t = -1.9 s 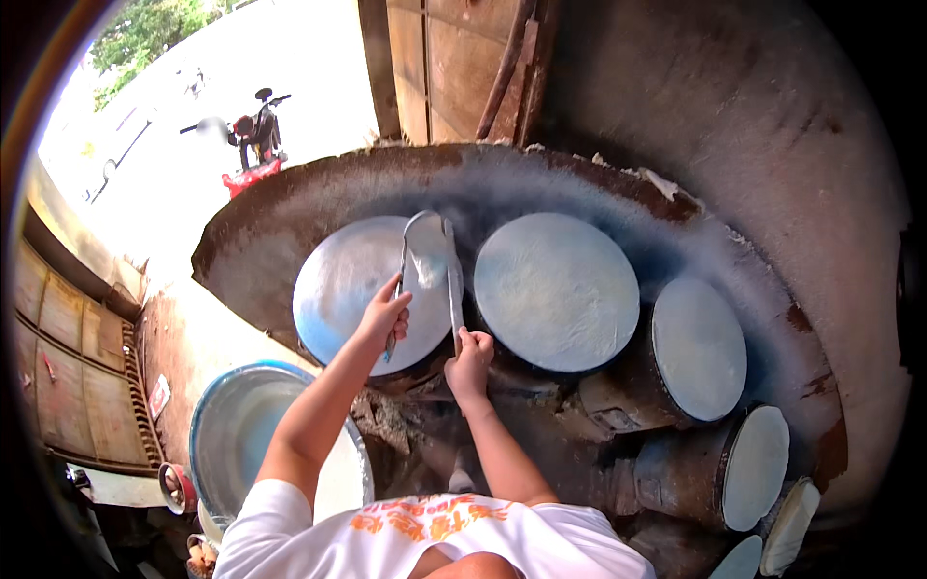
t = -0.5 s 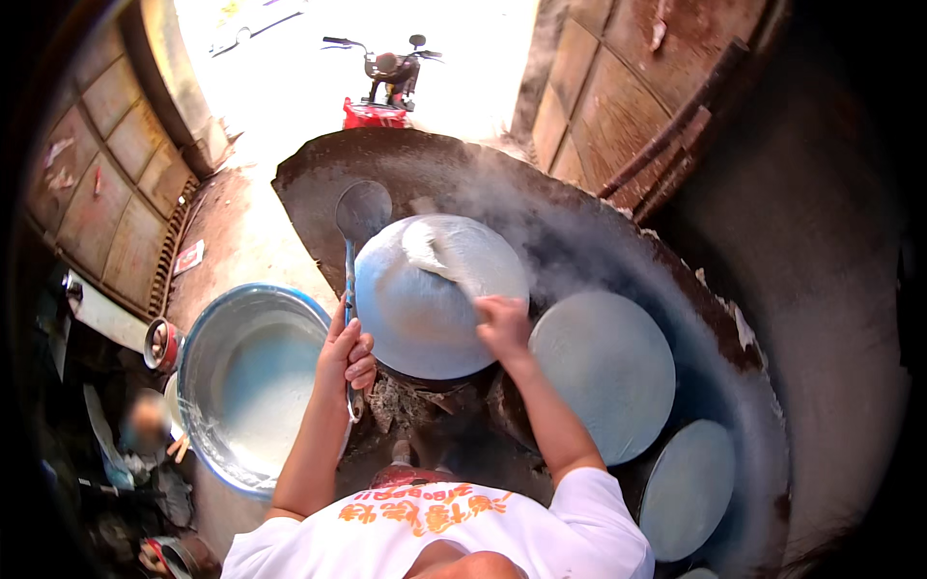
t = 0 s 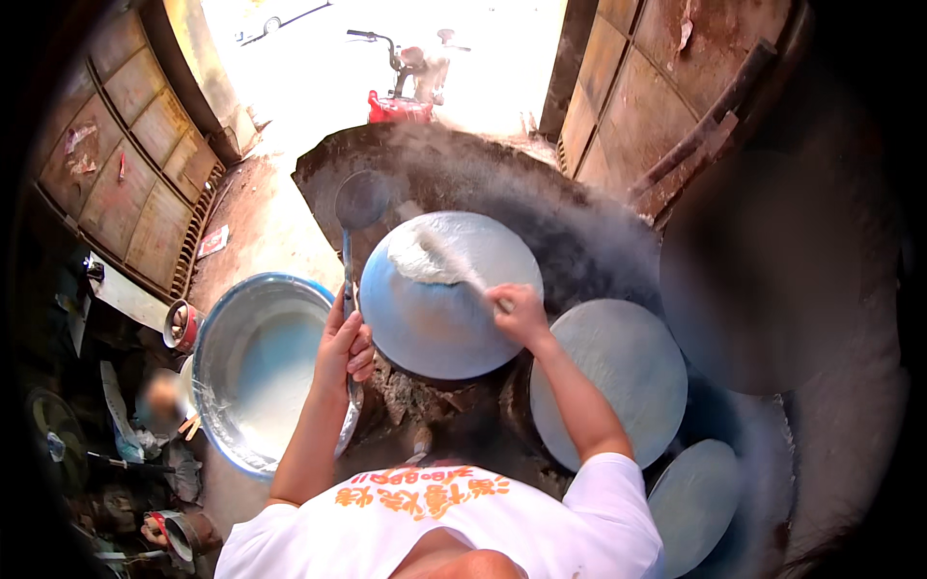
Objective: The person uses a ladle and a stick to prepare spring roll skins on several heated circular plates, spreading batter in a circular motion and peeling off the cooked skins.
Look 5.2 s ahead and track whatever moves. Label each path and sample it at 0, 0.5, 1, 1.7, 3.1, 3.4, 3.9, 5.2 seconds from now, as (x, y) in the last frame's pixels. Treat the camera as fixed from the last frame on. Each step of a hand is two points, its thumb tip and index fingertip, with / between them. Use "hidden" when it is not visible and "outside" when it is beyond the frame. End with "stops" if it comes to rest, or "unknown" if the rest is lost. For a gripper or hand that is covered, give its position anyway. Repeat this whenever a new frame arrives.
metal ladle: (348, 261) (338, 253) (323, 273) (294, 271) (325, 304) (401, 307) (433, 289) (380, 343)
long flat wooden stick: (463, 271) (427, 241) (431, 322) (454, 379) (503, 359) (520, 321) (508, 327) (460, 363)
left hand: (356, 316)/(349, 285) (346, 310)/(336, 282) (330, 337)/(322, 306) (288, 364)/(289, 317) (315, 398)/(315, 343) (381, 403)/(381, 347) (411, 355)/(421, 314) (376, 355)/(357, 381)
right hand: (499, 310)/(489, 296) (480, 288)/(470, 280) (490, 338)/(480, 331) (467, 411)/(459, 396) (488, 404)/(492, 389) (519, 376)/(529, 360) (510, 384)/(520, 365) (467, 404)/(481, 386)

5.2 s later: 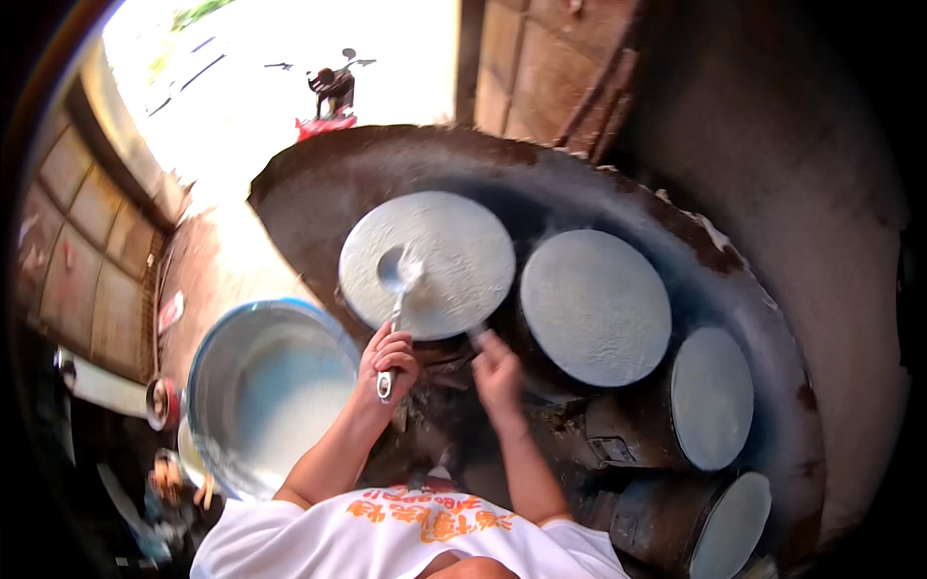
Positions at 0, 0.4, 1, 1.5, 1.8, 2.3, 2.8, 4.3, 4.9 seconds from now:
metal ladle: (397, 307) (284, 395) hidden hidden hidden hidden hidden (339, 407) (317, 420)
long flat wooden stick: (466, 321) (472, 319) (678, 578) (765, 545) (779, 534) hidden hidden hidden (347, 376)
round spring roll skin: (730, 527) (730, 527) (730, 527) (713, 525) (717, 536) (745, 549) outside outside outside
left hand: (394, 322)/(383, 349) (303, 406)/(298, 395) (400, 375)/(402, 376) (682, 426)/(683, 422) (758, 490)/(767, 486) (798, 509)/(794, 507) outside (338, 420)/(336, 423) (329, 438)/(319, 418)
right hand: (484, 357)/(492, 337) (490, 385)/(494, 364) outside (724, 574)/(725, 578) (735, 577)/outside outside unknown

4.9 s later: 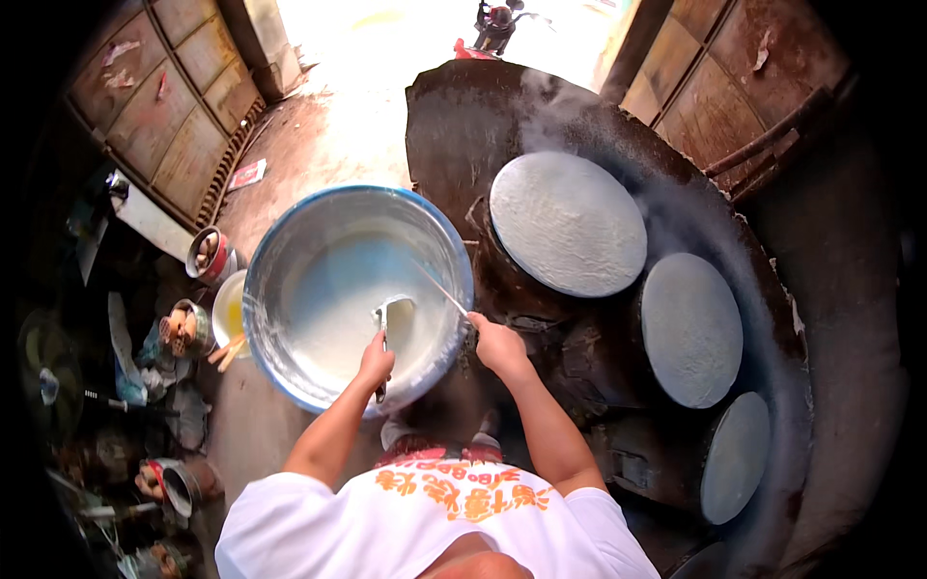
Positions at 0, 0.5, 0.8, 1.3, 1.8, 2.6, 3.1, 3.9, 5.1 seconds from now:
metal ladle: (384, 330) (393, 292) (421, 329) (347, 228) (309, 251) outside outside outside hidden
long flat wooden stick: (448, 294) (446, 327) (428, 381) (422, 338) (390, 322) (692, 542) outside outside outside
left hand: (390, 352)/(385, 329) (397, 322)/(400, 305) (422, 334)/(422, 328) (334, 259)/(323, 297) (301, 258)/(282, 288) (708, 570)/(698, 574) outside (704, 576)/outside unknown
right hand: (481, 332)/(476, 318) (457, 375)/(458, 359) (429, 391)/(436, 371) (432, 391)/(431, 348) (404, 380)/(402, 349) (603, 564)/(621, 562) outside outside outside

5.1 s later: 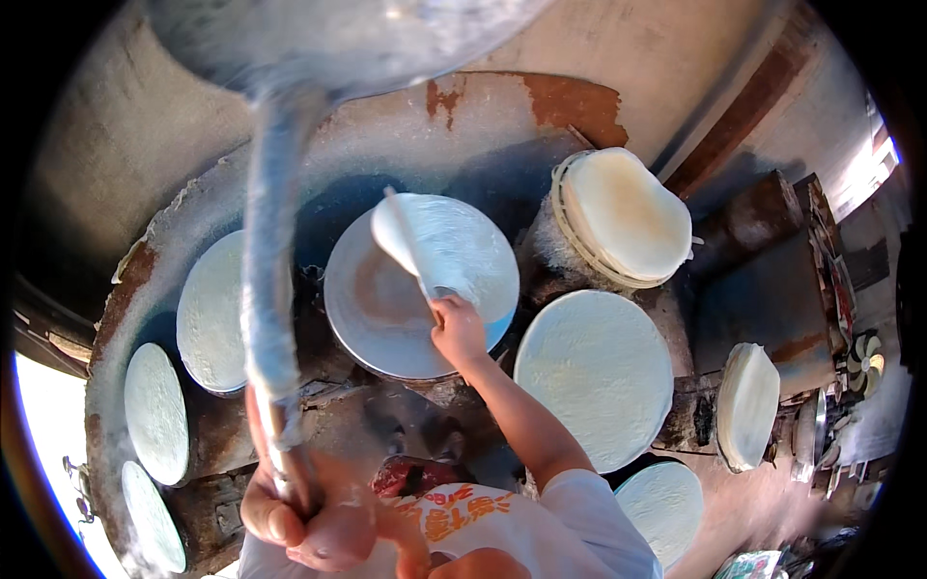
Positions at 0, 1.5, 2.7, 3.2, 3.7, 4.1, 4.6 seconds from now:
metal ladle: (271, 217) (318, 340) (215, 351) (205, 359) (317, 328) (573, 448) (358, 333)
long flat wooden stick: (414, 261) (427, 272) (366, 362) (402, 390) (447, 367) (508, 350) (459, 347)
left hand: (311, 507)/(342, 448) (328, 401)/(310, 361) (236, 410)/(225, 357) (227, 424)/(217, 371) (326, 406)/(320, 349) (372, 543)/(454, 457) (347, 354)/(362, 322)
right hand: (446, 323)/(441, 305) (486, 312)/(471, 302) (357, 391)/(367, 383) (402, 420)/(402, 409) (454, 425)/(454, 412) (490, 419)/(501, 401) (483, 406)/(486, 389)

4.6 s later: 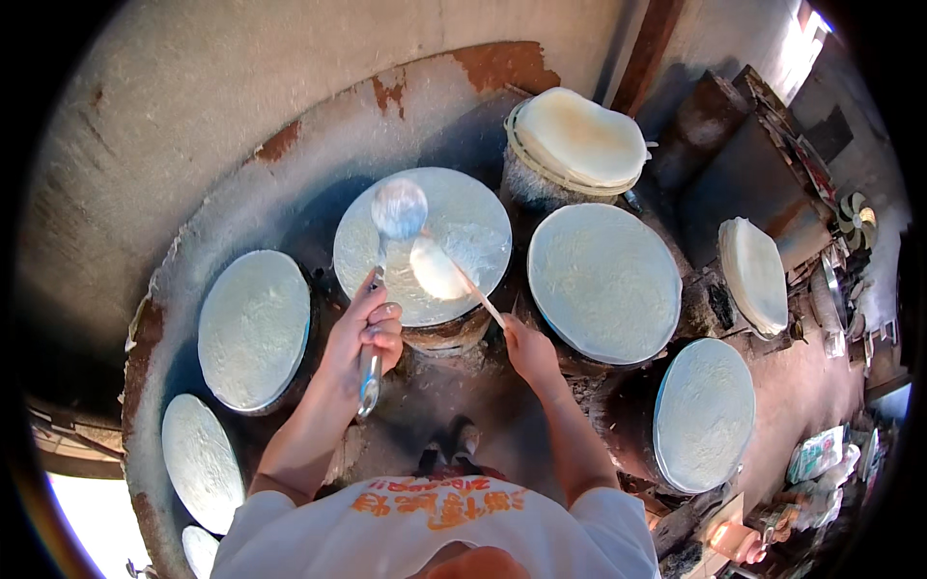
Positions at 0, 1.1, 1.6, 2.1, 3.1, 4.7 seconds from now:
metal ladle: (381, 268) (250, 565) outside hidden hidden outside
long flat wooden stick: (471, 287) (446, 394) (363, 531) (476, 439) (465, 314) (410, 402)
left hand: (376, 286)/(382, 261) outside outside (286, 561)/(295, 551) (522, 442)/(529, 430) (492, 496)/(494, 487)
right hand: (510, 334)/(508, 317) (499, 434)/(493, 422) (430, 546)/(420, 534) (524, 498)/(531, 479) (539, 422)/(538, 407) (591, 438)/(583, 440)

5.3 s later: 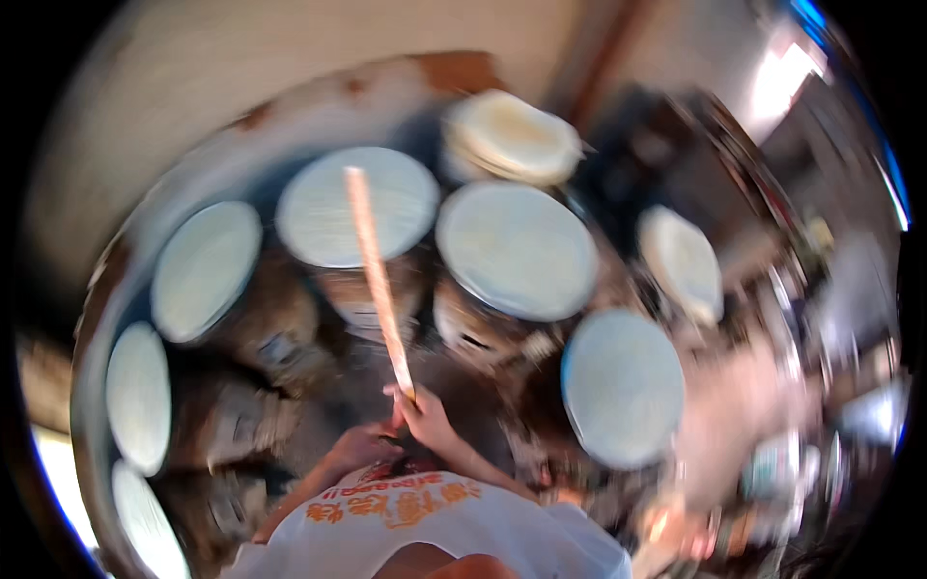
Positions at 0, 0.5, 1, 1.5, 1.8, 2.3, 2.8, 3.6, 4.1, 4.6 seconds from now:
long flat wooden stick: (378, 287) (552, 396) (590, 406) (679, 463) (699, 490) (704, 410) (691, 352) (753, 333) (806, 259) (747, 321)
round spring roll skin: (623, 386) (623, 386) (637, 399) (662, 393) (680, 399) (645, 403) (619, 403) (663, 393) (701, 265) (706, 280)
left hand: (407, 451)/(410, 434) (537, 436)/(543, 425) (571, 428)/(587, 426) (636, 401)/(640, 397) (686, 384)/(684, 378) (585, 432)/(597, 427) (561, 419)/(568, 414) (648, 322)/(645, 318) (717, 209)/(714, 210) (666, 261)/(672, 260)
right hand: (410, 400)/(402, 395) (574, 456)/(585, 446) (593, 471)/(604, 463) (665, 469)/(672, 464) (647, 505)/(646, 505) (669, 442)/(678, 448) (684, 405)/(689, 408) (709, 413)/(718, 414) (763, 308)/(767, 310) (714, 330)/(715, 330)

